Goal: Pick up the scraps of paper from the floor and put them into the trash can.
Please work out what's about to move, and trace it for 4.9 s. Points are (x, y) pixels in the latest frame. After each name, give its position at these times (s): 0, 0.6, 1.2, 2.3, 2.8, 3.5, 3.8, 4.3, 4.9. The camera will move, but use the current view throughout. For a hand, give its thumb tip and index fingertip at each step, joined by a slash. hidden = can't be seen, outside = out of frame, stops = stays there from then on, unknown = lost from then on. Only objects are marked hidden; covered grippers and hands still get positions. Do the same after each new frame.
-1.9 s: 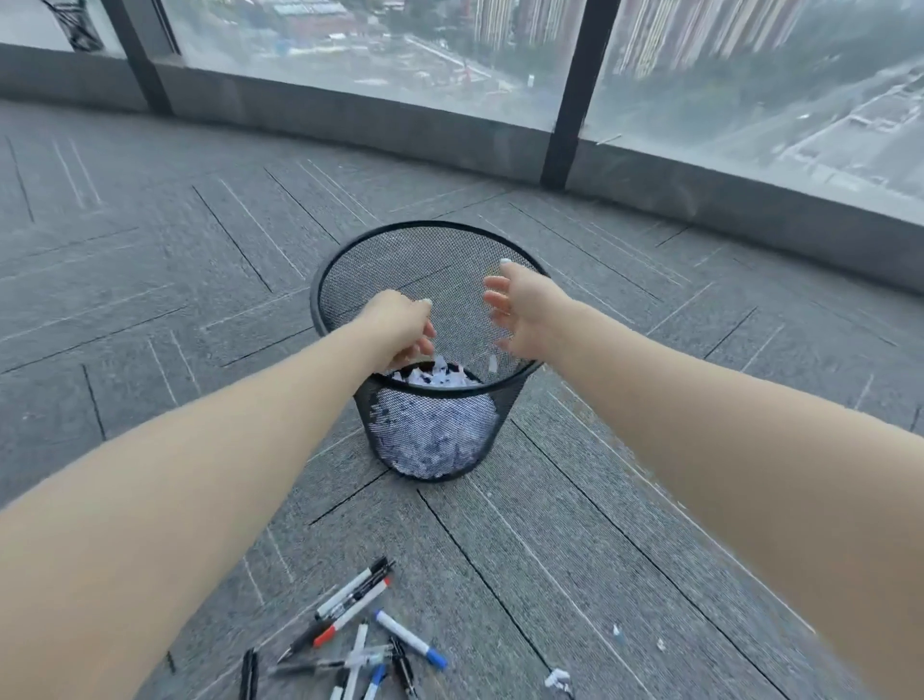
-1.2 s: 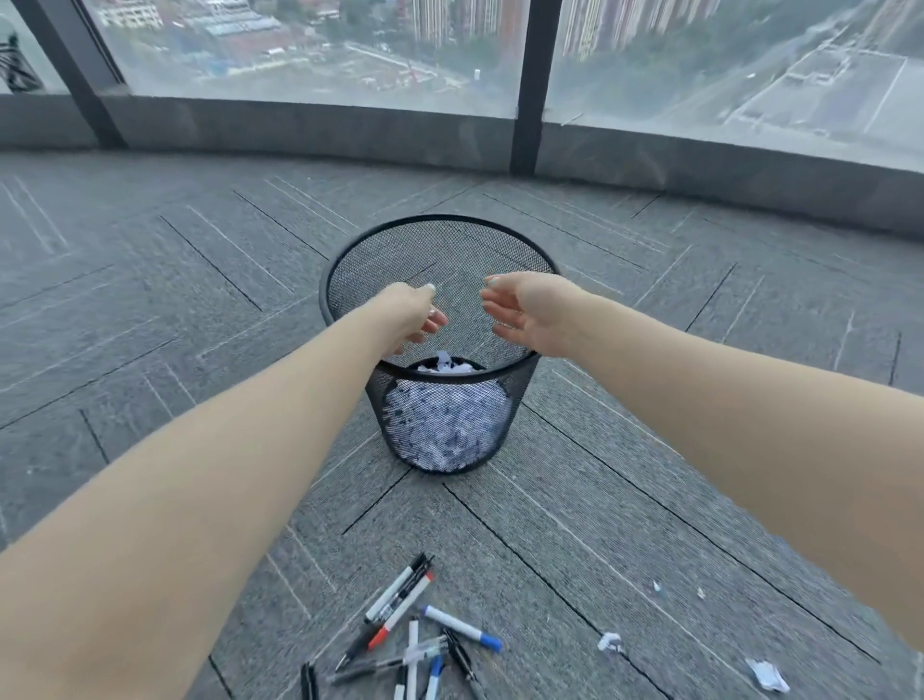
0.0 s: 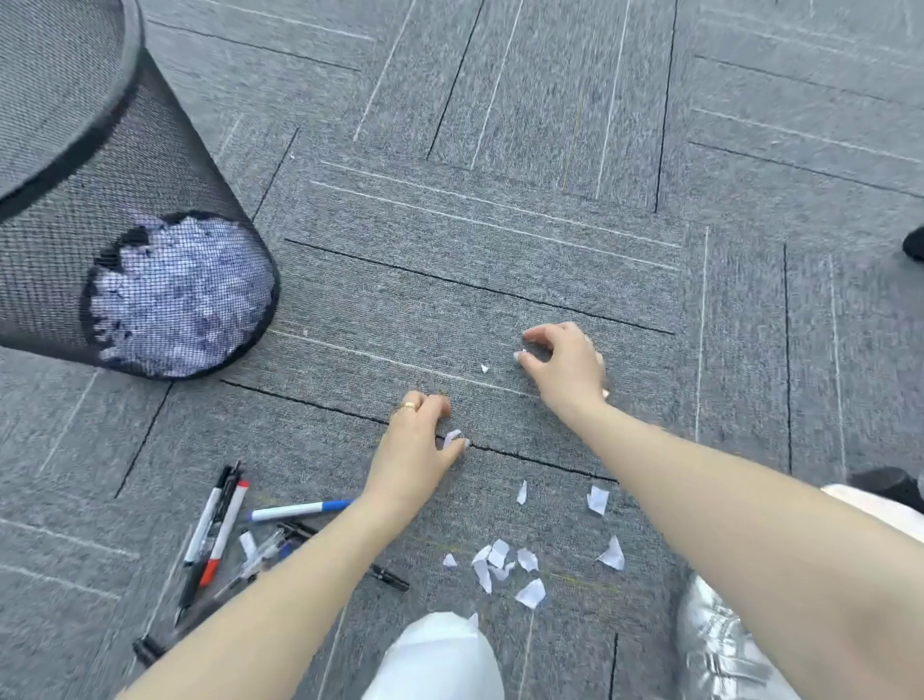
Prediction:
small crumpled paper scraps: (452, 437) (459, 439) hidden (455, 455) hidden hidden hidden (314, 310) hidden
folded white paper scraps: hidden hidden (586, 396) (572, 405) (563, 413) (514, 391) (482, 374) (377, 228) hidden
left hand: (463, 435)/(449, 411) (466, 450)/(458, 427) (451, 429)/(456, 425) (449, 438)/(451, 431) (451, 459)/(450, 458) (514, 498)/(516, 501) (497, 496)/(519, 493) (349, 314)/(334, 311) outside
right hand: (517, 348)/(525, 332) (532, 342)/(531, 345) (593, 389)/(591, 376) (578, 396)/(574, 395) (562, 407)/(558, 409) (506, 386)/(496, 364) (486, 363)/(482, 362) (390, 242)/(387, 243) outside

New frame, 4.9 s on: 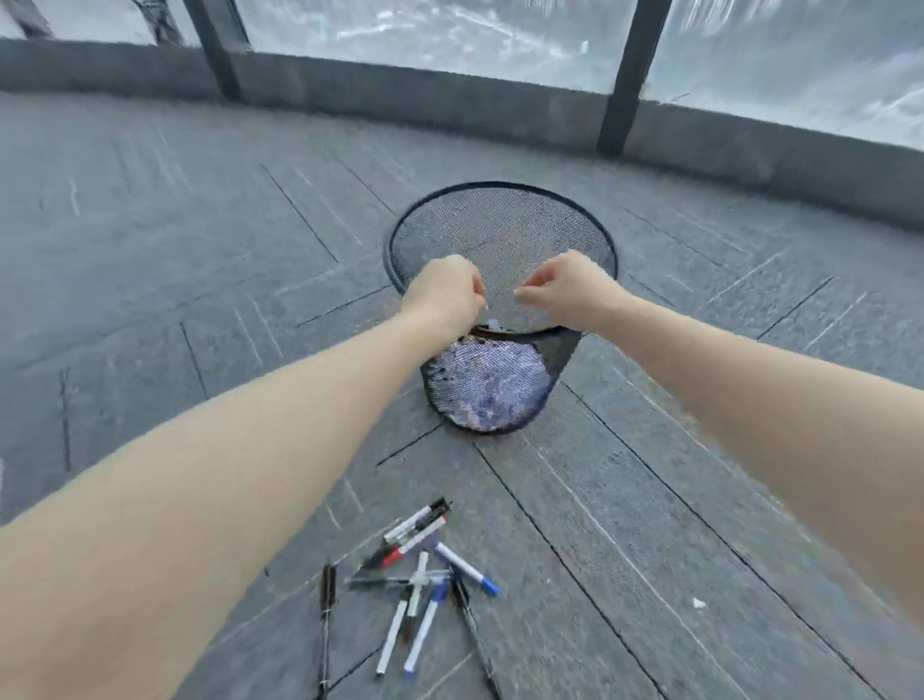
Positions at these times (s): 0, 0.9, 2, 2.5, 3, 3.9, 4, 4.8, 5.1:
left hand: (483, 292)/(483, 299) (493, 298)/(503, 306) outside outside outside outside outside outside outside
right hand: (509, 289)/(516, 299) (616, 306)/(598, 288) (707, 596)/(707, 599) outside outside outside outside outside outside

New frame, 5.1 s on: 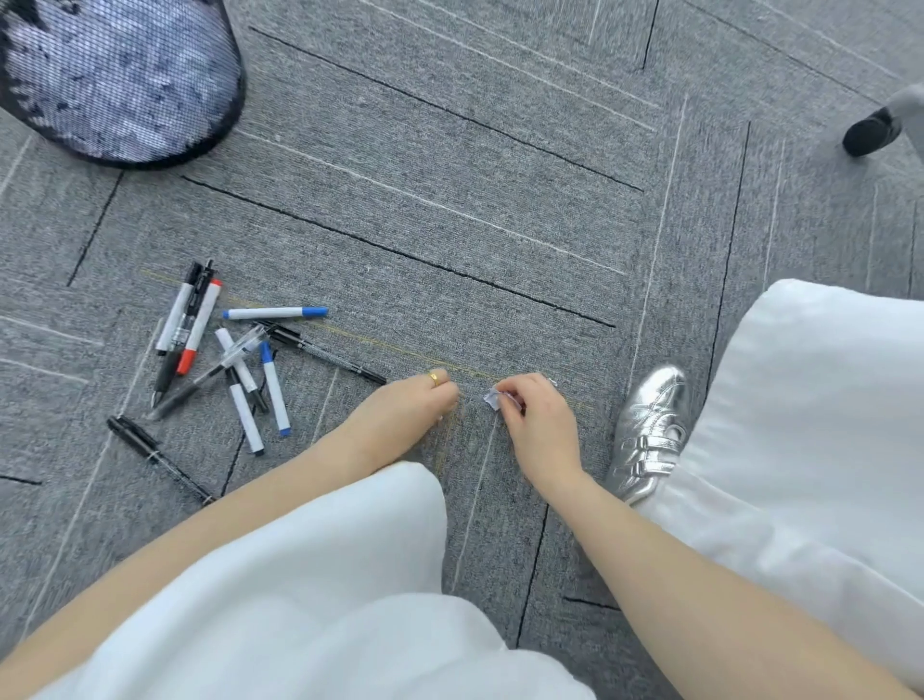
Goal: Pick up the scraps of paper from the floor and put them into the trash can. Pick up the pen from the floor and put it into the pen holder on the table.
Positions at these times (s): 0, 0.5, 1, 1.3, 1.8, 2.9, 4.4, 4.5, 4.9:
bunch of black and red pens: (186, 323) (186, 323) (186, 323) (186, 323) (186, 323) (186, 323) (186, 323) (186, 323) (201, 300)
squarish white paper scraps: (494, 398) (539, 384) (539, 383) (526, 353) (509, 331) outside hidden hidden hidden
cluster of torn paper scraps: hidden (439, 374) (422, 429) (428, 432) (426, 430) outside hidden hidden hidden
left hand: (438, 414)/(442, 405) (442, 366)/(439, 372) (420, 411)/(427, 403) (432, 434)/(422, 429) (423, 431)/(417, 427) outside (101, 229)/(93, 226) (169, 310)/(143, 300) (241, 327)/(164, 263)
right hand: (501, 392)/(494, 389) (546, 378)/(541, 375) (546, 377)/(538, 380) (537, 350)/(527, 348) (524, 330)/(515, 330) outside (239, 224)/(246, 220) (287, 286)/(305, 280) (293, 366)/(292, 298)

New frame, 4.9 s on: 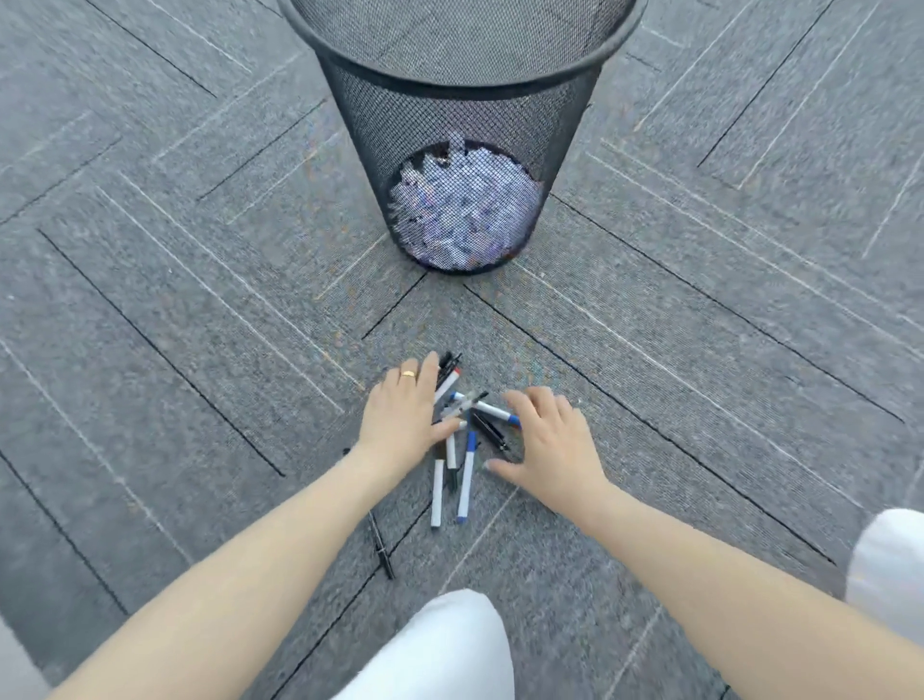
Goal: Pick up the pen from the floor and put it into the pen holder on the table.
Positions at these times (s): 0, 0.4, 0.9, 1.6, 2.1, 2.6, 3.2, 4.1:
bunch of black and red pens: (442, 381) (429, 378) (344, 461) (321, 503) (313, 489) hidden hidden hidden
bunch of white and blue markers: (476, 440) (486, 428) (461, 469) (419, 462) (411, 464) hidden hidden hidden
left hand: (462, 413)/(430, 345) (428, 388)/(417, 371) (374, 460)/(339, 465) (333, 474)/(327, 472) (322, 453)/(317, 453) unknown
right hand: (488, 463)/(508, 403) (494, 425)/(505, 419) (458, 477)/(489, 464) (395, 470)/(433, 441) (414, 472)/(429, 463) unknown

